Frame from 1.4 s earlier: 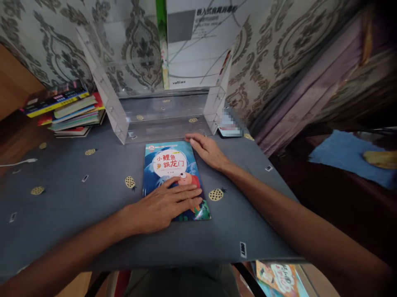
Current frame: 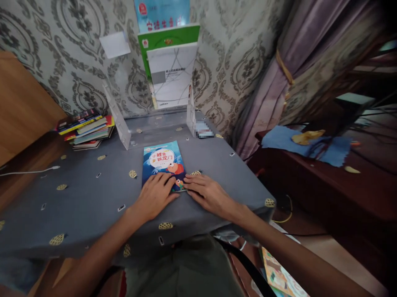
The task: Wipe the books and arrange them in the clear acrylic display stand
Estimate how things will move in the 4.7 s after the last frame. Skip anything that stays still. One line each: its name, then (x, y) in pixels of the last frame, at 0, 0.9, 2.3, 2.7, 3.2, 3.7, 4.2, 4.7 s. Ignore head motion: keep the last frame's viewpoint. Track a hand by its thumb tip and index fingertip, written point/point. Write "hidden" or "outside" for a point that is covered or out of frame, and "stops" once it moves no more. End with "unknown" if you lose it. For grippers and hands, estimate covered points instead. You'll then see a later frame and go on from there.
left hand: (179, 195)/(176, 182) (178, 167)/(177, 166) (172, 179)/(187, 179) (173, 191)/(187, 189) (159, 198)/(173, 190) (181, 190)/(178, 179) (177, 177)/(179, 175) (182, 186)/(179, 179)
right hand: (188, 191)/(180, 189) (178, 149)/(174, 145) (181, 147)/(174, 144) (178, 161)/(174, 155) (186, 188)/(178, 170) (188, 184)/(180, 169) (193, 165)/(185, 163) (193, 185)/(185, 187)

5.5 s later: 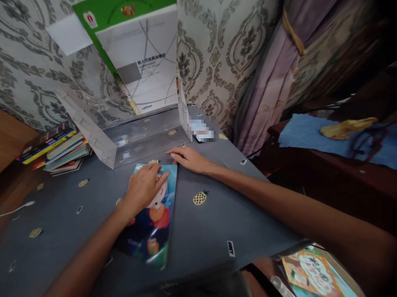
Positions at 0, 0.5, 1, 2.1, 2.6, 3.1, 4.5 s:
blue children's book with red carp cover: (151, 206) (135, 210) (135, 210) (135, 208) (133, 206) (134, 210) (134, 211)
left hand: (166, 173)/(161, 172) (171, 186)/(164, 186) (171, 188)/(166, 183) (148, 267)/(149, 238) (152, 257)/(155, 243) (146, 252)/(150, 253) (154, 242)/(156, 244)
right hand: (171, 156)/(164, 157) (174, 162)/(167, 162) (174, 178)/(170, 179) (154, 185)/(144, 179) (160, 202)/(149, 206) (163, 233)/(153, 234) unknown

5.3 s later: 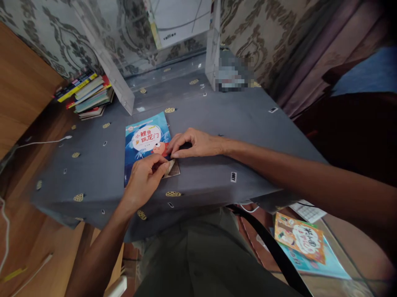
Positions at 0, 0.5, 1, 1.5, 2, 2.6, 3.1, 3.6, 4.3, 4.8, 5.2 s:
blue children's book with red carp cover: (151, 146) (148, 147) (148, 147) (147, 145) (147, 144) (145, 139) (144, 139) (146, 145) (141, 142) (139, 145) (142, 144)
left hand: (167, 163)/(168, 170) (166, 162)/(168, 170) (166, 162)/(168, 172) (167, 166)/(171, 173) (175, 172)/(171, 159) (162, 165)/(166, 161) (166, 171)/(168, 162) (166, 126)/(160, 124) (168, 121)/(167, 125) (156, 132)/(160, 123) (151, 131)/(152, 122)
right hand: (172, 158)/(171, 160) (173, 160)/(171, 161) (174, 160)/(172, 163) (172, 174)/(179, 166) (173, 171)/(179, 164) (170, 157)/(166, 161) (177, 160)/(168, 167) (171, 171)/(156, 175) (171, 133)/(166, 139) (172, 129)/(164, 127) (160, 129)/(159, 120)

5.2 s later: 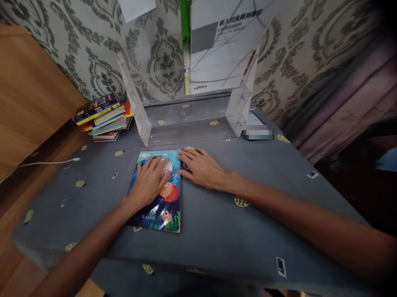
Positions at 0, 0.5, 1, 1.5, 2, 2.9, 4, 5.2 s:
blue children's book with red carp cover: (156, 186) (156, 174) (157, 170) (157, 170) (157, 173) (161, 170) (176, 159) (176, 155)
left hand: (167, 171)/(168, 160) (167, 162)/(167, 153) (173, 189)/(179, 178) (168, 216)/(181, 206) (150, 177)/(151, 166) (133, 153)/(132, 149) (160, 156)/(158, 155) (166, 165)/(159, 147)
right hand: (177, 170)/(177, 159) (175, 161)/(175, 151) (176, 159)/(176, 147) (175, 189)/(170, 178) (167, 165)/(172, 149) (181, 170)/(183, 153) (210, 163)/(211, 169) (209, 163)/(210, 165)

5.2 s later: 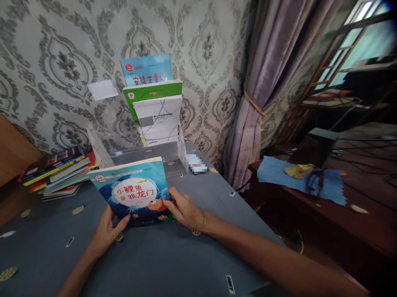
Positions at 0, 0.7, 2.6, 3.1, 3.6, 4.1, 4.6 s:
blue children's book with red carp cover: (138, 199) (151, 187) (147, 87) (151, 98) (154, 105) (156, 109) (157, 115)
left hand: (130, 211)/(124, 194) (138, 199)/(132, 187) unknown
right hand: (164, 201)/(166, 203) (169, 185)/(168, 191) (169, 90)/(170, 94) (172, 103)/(171, 104) (174, 110)/(176, 112) (175, 113)/(177, 114) (178, 117)/(177, 116)

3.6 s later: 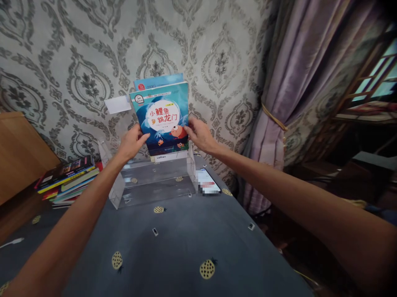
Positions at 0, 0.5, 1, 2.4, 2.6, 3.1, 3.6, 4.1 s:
blue children's book with red carp cover: (164, 122) (165, 126) (166, 131) stops
right hand: (184, 127)/(185, 129) (185, 130)/(187, 131) (187, 134)/(187, 132) (188, 135)/(183, 130) (188, 135)/(184, 129) (188, 135)/(185, 128) stops

